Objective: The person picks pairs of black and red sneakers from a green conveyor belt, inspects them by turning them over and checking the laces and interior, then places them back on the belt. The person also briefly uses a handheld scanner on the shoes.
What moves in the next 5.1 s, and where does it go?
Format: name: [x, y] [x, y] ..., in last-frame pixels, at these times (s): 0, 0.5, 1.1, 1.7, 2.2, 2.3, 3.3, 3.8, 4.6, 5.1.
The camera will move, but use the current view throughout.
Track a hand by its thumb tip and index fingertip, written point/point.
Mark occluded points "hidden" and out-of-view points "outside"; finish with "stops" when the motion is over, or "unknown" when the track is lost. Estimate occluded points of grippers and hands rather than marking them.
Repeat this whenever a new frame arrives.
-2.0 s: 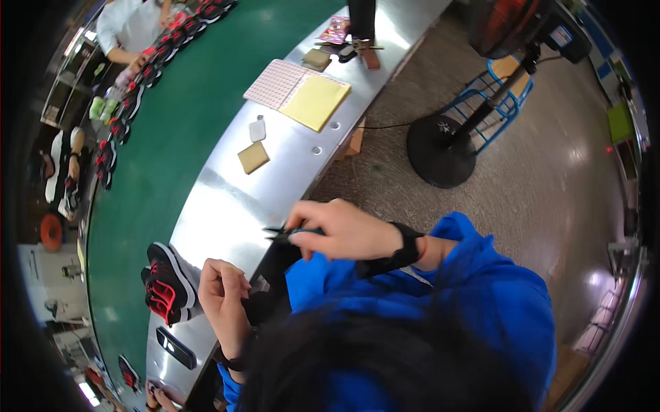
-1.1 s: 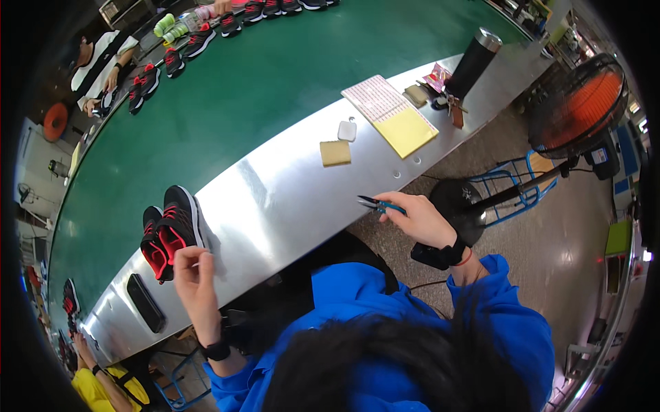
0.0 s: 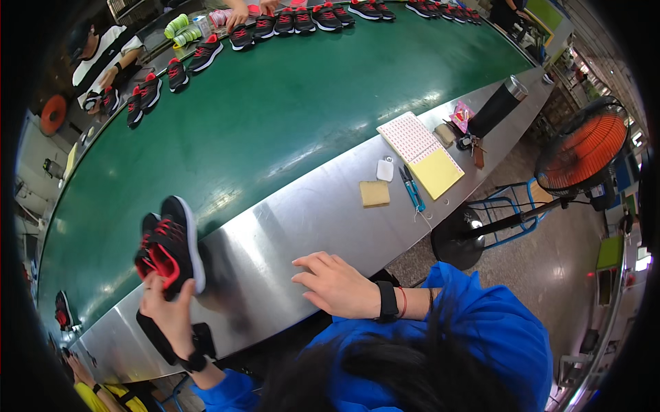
black and red sneaker: [150, 245] [115, 229] stops
black and red sneaker: [179, 245] [138, 204] [146, 199] [142, 187] [137, 203] [133, 207] stops
black and red sneaker: [177, 74] [177, 74] [177, 74] [177, 74] [177, 74] [178, 79] [212, 134] [202, 142] [227, 189] [235, 233]
black and red sneaker: [205, 55] [205, 55] [205, 55] [205, 55] [210, 57] [211, 56] [240, 148] [247, 141] [272, 157] [286, 190]
left hand: [189, 285]/[166, 281] [154, 236]/[140, 227] [187, 196]/[168, 181] [155, 205]/[145, 206] [156, 221]/[141, 221] [154, 224]/[139, 225] [196, 139]/[179, 142] [213, 161]/[188, 164] [232, 240]/[256, 214] [263, 277]/[217, 259]
right hand: [311, 295]/[299, 281] [319, 283]/[308, 267] [304, 264]/[289, 247] [223, 134]/[215, 127] [188, 83]/[200, 67] [186, 82]/[199, 64] [228, 171]/[246, 178] [235, 151]/[257, 144] [299, 169]/[278, 159] [319, 202]/[299, 164]

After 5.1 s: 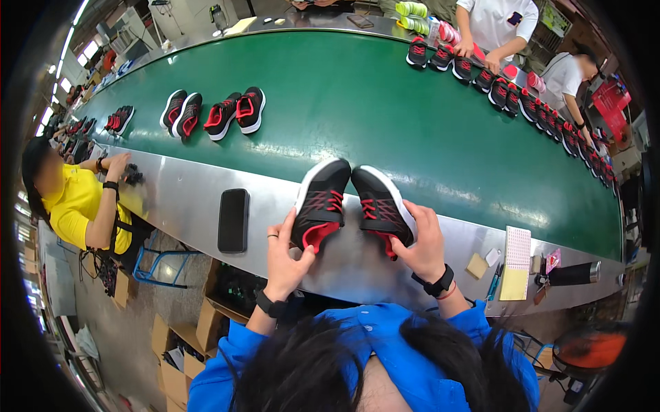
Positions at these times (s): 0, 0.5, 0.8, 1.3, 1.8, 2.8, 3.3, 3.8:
black and red sneaker: [321, 204] [332, 217] [340, 209] [344, 217] [343, 195] [320, 128] stops
black and red sneaker: [383, 209] [387, 218] [377, 208] [378, 223] [375, 209] [353, 129] stops
black and red sneaker: [417, 53] [417, 53] [417, 53] [417, 53] [417, 53] [417, 53] [417, 53] [456, 70]
black and red sneaker: [441, 58] [441, 58] [441, 58] [441, 58] [441, 58] [441, 58] [441, 58] [473, 75]
left hand: [312, 249]/[292, 209] [331, 255]/[308, 219] [328, 236]/[328, 221] [369, 273]/[375, 246] [366, 249]/[359, 228] [414, 172]/[415, 172] [419, 185]/[421, 187] [421, 184]/[422, 187]
right hand: [397, 237]/[408, 201] [396, 243]/[408, 213] [388, 229]/[386, 218] [400, 249]/[398, 241] [402, 253]/[401, 246] [425, 169]/[419, 167] [453, 89]/[463, 92] [463, 87]/[474, 86]

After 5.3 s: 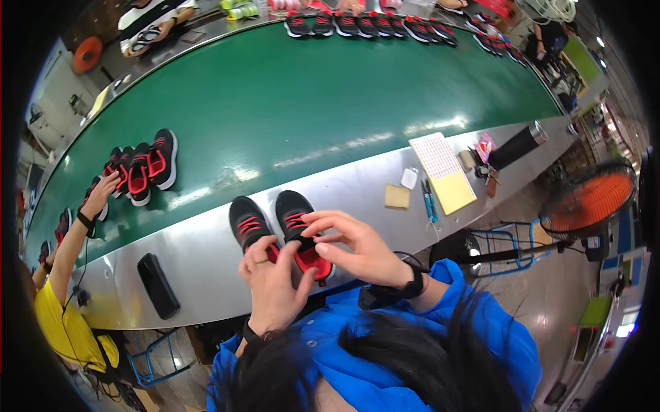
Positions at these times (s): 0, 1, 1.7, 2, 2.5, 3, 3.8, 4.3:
black and red sneaker: [253, 229] [273, 245] [284, 243] [286, 242] [287, 239] [284, 240] [279, 242] [248, 267]
black and red sneaker: [302, 233] [307, 234] [306, 232] [305, 232] [300, 233] [299, 235] [296, 234] [292, 242]
small white cleaning pad: [409, 178] hidden [319, 191] [317, 192] [318, 195] [311, 192] [306, 188] hidden
left hand: [310, 271]/[295, 244] [338, 285]/[316, 270] [334, 284]/[321, 266] [337, 285]/[323, 267] [336, 279]/[323, 266] [334, 282]/[322, 264] [335, 280]/[325, 263] [336, 268]/[327, 258]
right hand: [321, 246]/[308, 231] [356, 170]/[349, 161] [292, 186]/[295, 182] [287, 189]/[289, 186] [289, 193]/[291, 190] [287, 190]/[289, 188] [288, 185]/[291, 181] [298, 173]/[301, 172]

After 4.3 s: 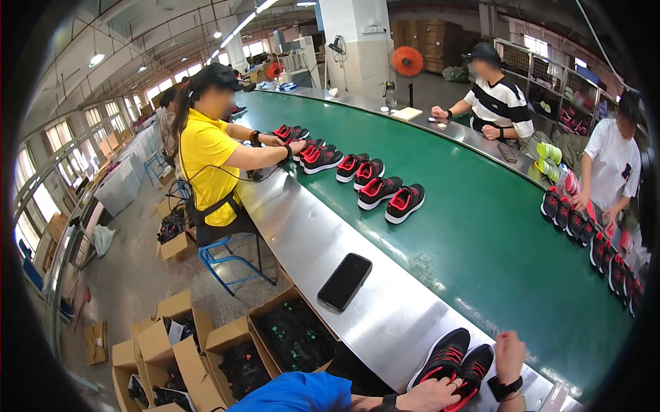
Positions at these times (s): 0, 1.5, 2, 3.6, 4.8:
blue-handled thread snips: outside outside outside outside [537, 387]
black and red sneaker: [441, 360] [448, 362] [445, 344] [449, 346] [446, 340]
black and red sneaker: [471, 375] [479, 376] [483, 362] [466, 359] [466, 359]
left hand: [446, 410]/[450, 400] [435, 371]/[443, 357] [419, 366]/[432, 338] [432, 373]/[441, 357] [439, 358]/[440, 357]
right hand: [502, 337]/[502, 338] [482, 390]/[478, 377] [483, 385]/[486, 367] [470, 391]/[478, 377] [531, 401]/[535, 394]

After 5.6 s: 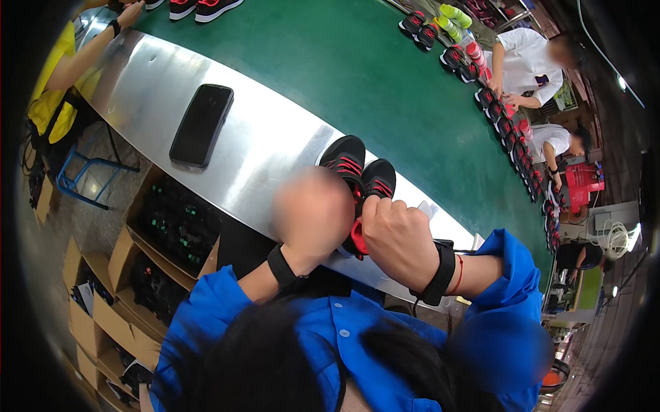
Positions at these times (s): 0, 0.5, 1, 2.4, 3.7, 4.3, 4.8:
blue-handled thread snips: hidden hidden [402, 219] [383, 198] [470, 270] stops
black and red sneaker: [341, 170] [346, 170] [334, 179] [348, 183] [300, 83] [262, 37] [262, 37]
black and red sneaker: [375, 196] [375, 196] [375, 196] [375, 196] [348, 112] [300, 47] [300, 47]
left hand: [344, 204]/[344, 202] [346, 203]/[346, 201] [331, 206]/[335, 202] [318, 202]/[319, 199] [344, 160]/[340, 135] [428, 270]/[439, 253] [415, 255]/[431, 244]
right hand: [376, 220]/[383, 220] [373, 220]/[378, 221] [405, 232]/[414, 226] [399, 211]/[412, 211] [407, 227]/[408, 222] [388, 191]/[385, 189] [382, 183]/[375, 183]

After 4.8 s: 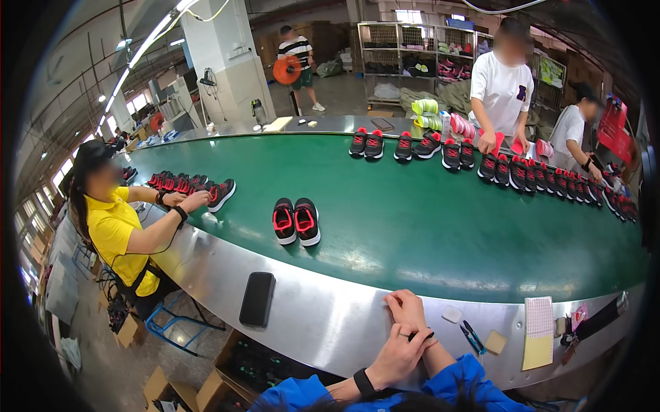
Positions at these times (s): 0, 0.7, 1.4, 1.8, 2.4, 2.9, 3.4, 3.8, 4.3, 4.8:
black and red sneaker: [358, 143] [358, 143] [358, 143] [358, 143] [358, 143] [340, 143] [341, 142] [340, 142] [342, 204] [342, 204]
black and red sneaker: [374, 145] [374, 145] [374, 145] [374, 145] [374, 145] [358, 144] [359, 142] [357, 143] [368, 194] [368, 194]
left hand: [427, 343]/[434, 329] [437, 350]/[439, 334] [384, 271]/[387, 276] [378, 245]/[381, 247] [397, 264]/[399, 267] [387, 281]/[389, 286] [392, 289]/[397, 295] [393, 284]/[395, 286] [368, 258]/[365, 258] [378, 273]/[376, 272]
right hand: [390, 297]/[387, 299] [398, 308]/[397, 308] [395, 340]/[393, 336] [431, 241]/[424, 246] [368, 170]/[366, 162] [359, 162]/[351, 154] [350, 163]/[342, 158] [351, 161]/[343, 157] [395, 174]/[392, 165] [393, 159]/[405, 151]

